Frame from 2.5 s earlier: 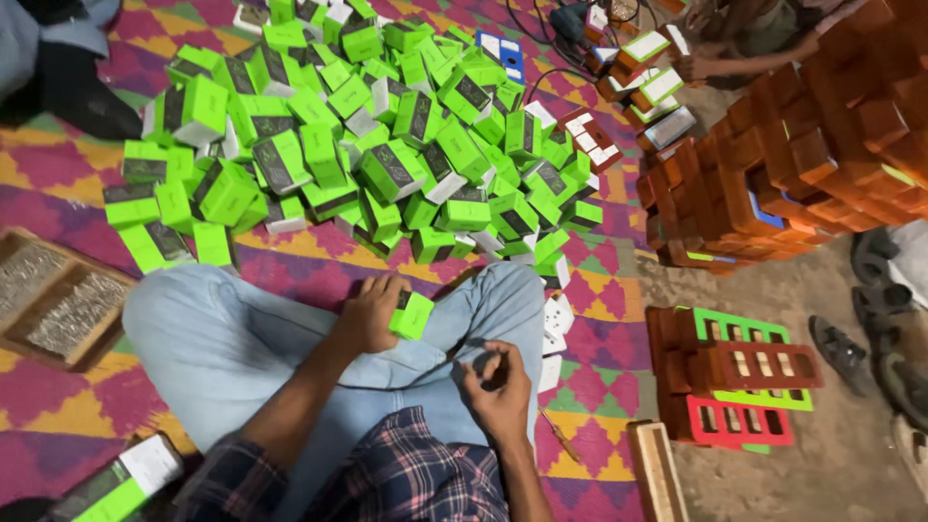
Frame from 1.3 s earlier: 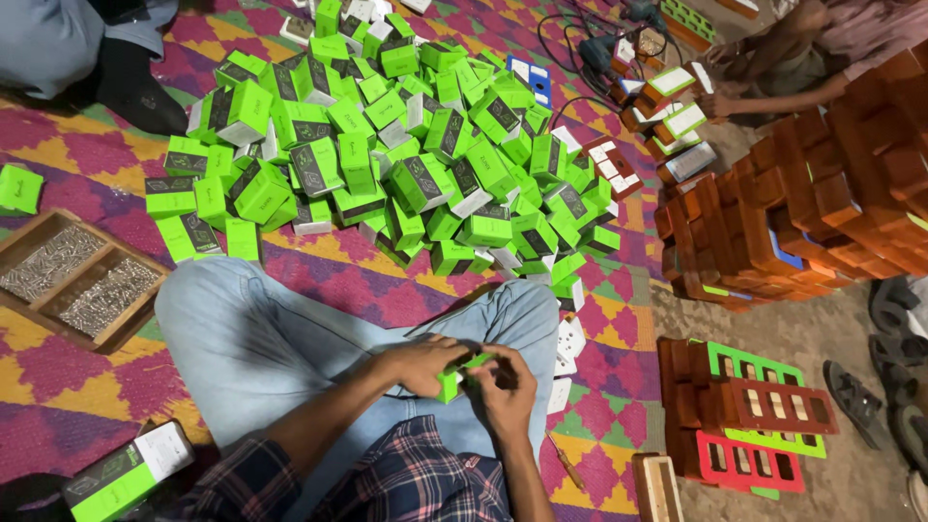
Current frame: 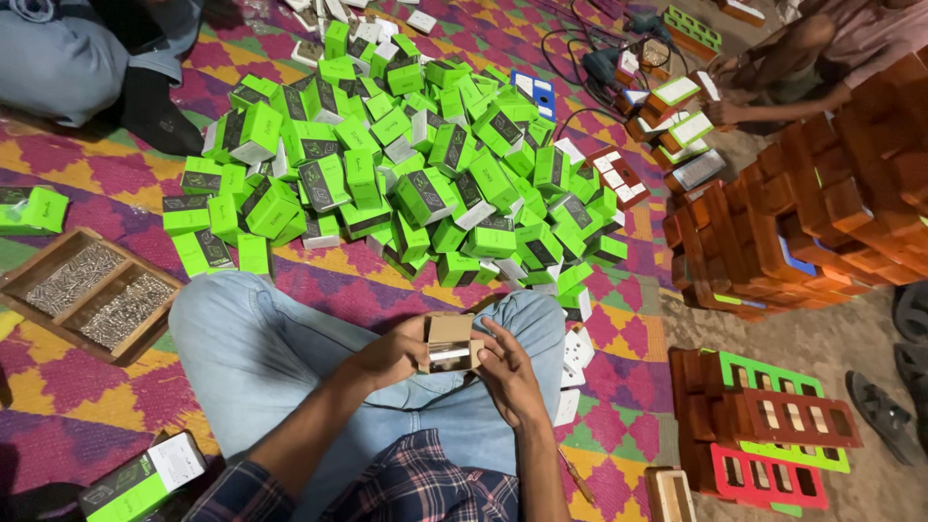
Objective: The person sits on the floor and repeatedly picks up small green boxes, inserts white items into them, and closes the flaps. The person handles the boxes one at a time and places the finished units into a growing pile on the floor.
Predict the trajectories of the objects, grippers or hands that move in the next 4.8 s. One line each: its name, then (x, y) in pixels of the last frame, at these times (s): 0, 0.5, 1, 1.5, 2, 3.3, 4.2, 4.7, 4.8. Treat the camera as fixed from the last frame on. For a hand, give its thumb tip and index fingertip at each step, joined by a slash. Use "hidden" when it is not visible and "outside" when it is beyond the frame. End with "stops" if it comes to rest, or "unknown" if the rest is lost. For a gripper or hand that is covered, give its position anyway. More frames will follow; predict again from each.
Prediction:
small green and black box: (450, 344) (463, 350) (489, 338) (637, 381) (566, 347) hidden hidden hidden hidden
small green and black box: (252, 252) (252, 252) (252, 252) (252, 252) (252, 252) (245, 237) (296, 240) (429, 313) (427, 316)
left hand: (424, 359)/(460, 322) (441, 369)/(467, 329) (466, 356)/(460, 328) (461, 358)/(464, 343) (489, 372)/(496, 333) (254, 251)/(224, 228) (300, 250)/(261, 236) (419, 325)/(419, 294) (414, 314)/(417, 294)
right hand: (483, 349)/(482, 321) (489, 356)/(462, 342) (526, 343)/(486, 330) (626, 368)/(649, 375) (576, 362)/(581, 345) (460, 373)/(459, 363) (422, 376)/(428, 341) (426, 353)/(460, 316) (421, 354)/(454, 315)

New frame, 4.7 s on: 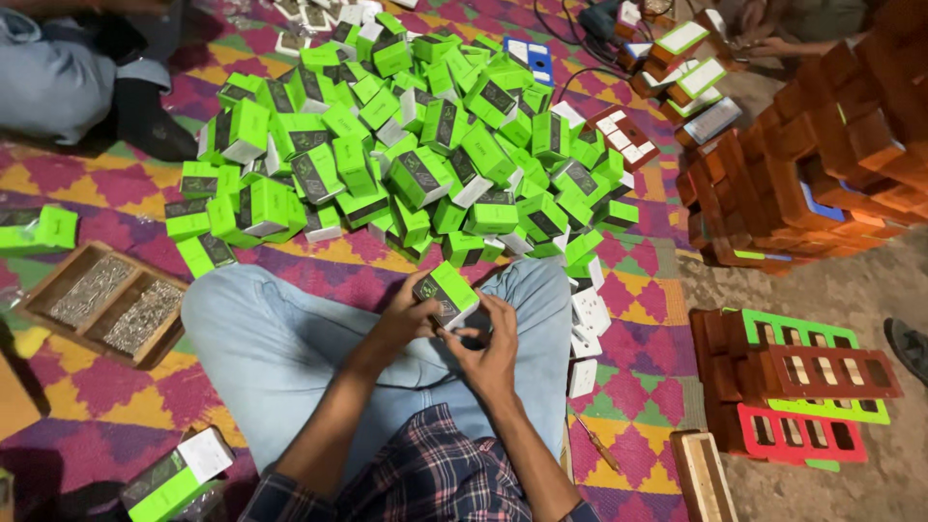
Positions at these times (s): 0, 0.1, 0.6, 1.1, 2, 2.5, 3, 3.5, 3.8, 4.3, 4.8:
small green and black box: (445, 294) (444, 298) (431, 300) (442, 299) (430, 312) (441, 311) (441, 308) (426, 308) (430, 303) (437, 305) (439, 301)
left hand: (437, 307)/(434, 276) (430, 297)/(431, 277) (419, 287)/(424, 272) (425, 290)/(429, 273) (420, 277)/(423, 288) (428, 277)/(429, 281) (426, 279)/(433, 290) (407, 276)/(412, 288) (414, 275)/(421, 287) (416, 274)/(420, 279) (419, 275)/(419, 274)
right hand: (446, 334)/(476, 293) (440, 335)/(470, 293) (441, 338)/(459, 302) (444, 325)/(463, 290) (438, 344)/(453, 294) (451, 334)/(465, 291) (439, 339)/(460, 293) (467, 338)/(475, 315) (437, 331)/(448, 316) (449, 330)/(457, 323) (456, 329)/(465, 325)

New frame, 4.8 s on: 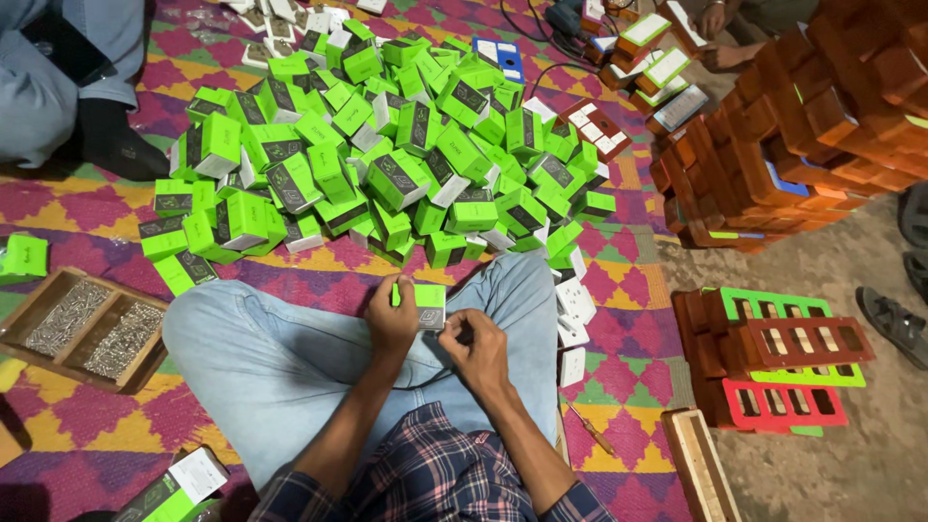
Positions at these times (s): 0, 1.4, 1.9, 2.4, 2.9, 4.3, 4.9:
small green and black box: (425, 304) (431, 319) (435, 323) (432, 320) (429, 316) (434, 319) (441, 324)
left hand: (405, 279)/(405, 278) (443, 320)/(415, 288) (445, 326)/(421, 295) (442, 317)/(420, 292) (441, 312)/(412, 290) (440, 315)/(424, 297) (444, 318)/(440, 308)
right hand: (444, 331)/(453, 327) (427, 346)/(449, 311) (427, 353)/(458, 317) (432, 347)/(451, 309) (429, 346)/(451, 305) (432, 349)/(451, 307) (443, 351)/(452, 314)

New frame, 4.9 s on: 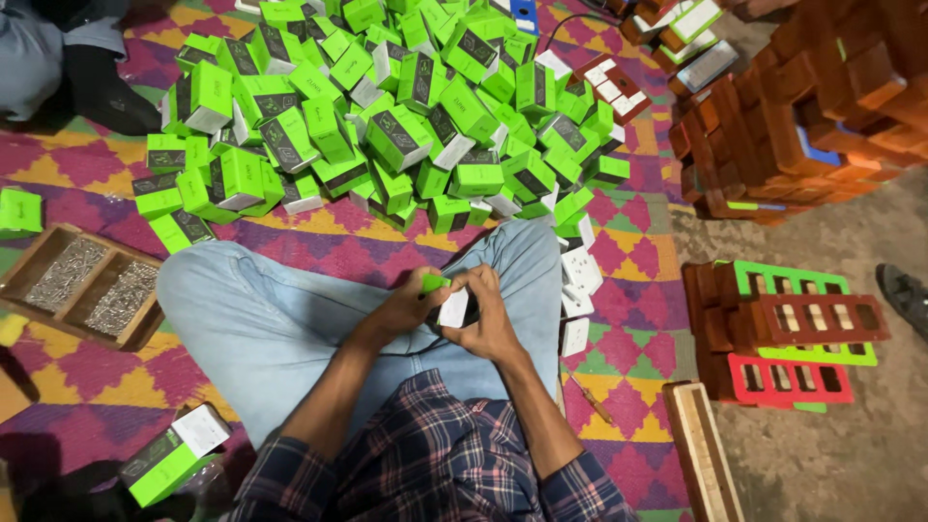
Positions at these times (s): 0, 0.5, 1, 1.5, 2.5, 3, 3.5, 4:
small green and black box: (444, 297) (443, 301) (439, 286) (441, 286) (446, 284) (449, 285) (445, 276) (438, 267)
left hand: (447, 291)/(444, 280) (443, 301)/(438, 278) (443, 273)/(436, 260) (449, 285)/(440, 271) (446, 278)/(447, 268) (438, 271)/(438, 266) (444, 278)/(432, 254) (446, 266)/(418, 254)
right hand: (445, 325)/(455, 288) (449, 321)/(467, 309) (444, 312)/(460, 261) (445, 321)/(458, 285) (442, 308)/(454, 293) (462, 287)/(472, 276) (481, 266)/(483, 253) (447, 285)/(458, 263)

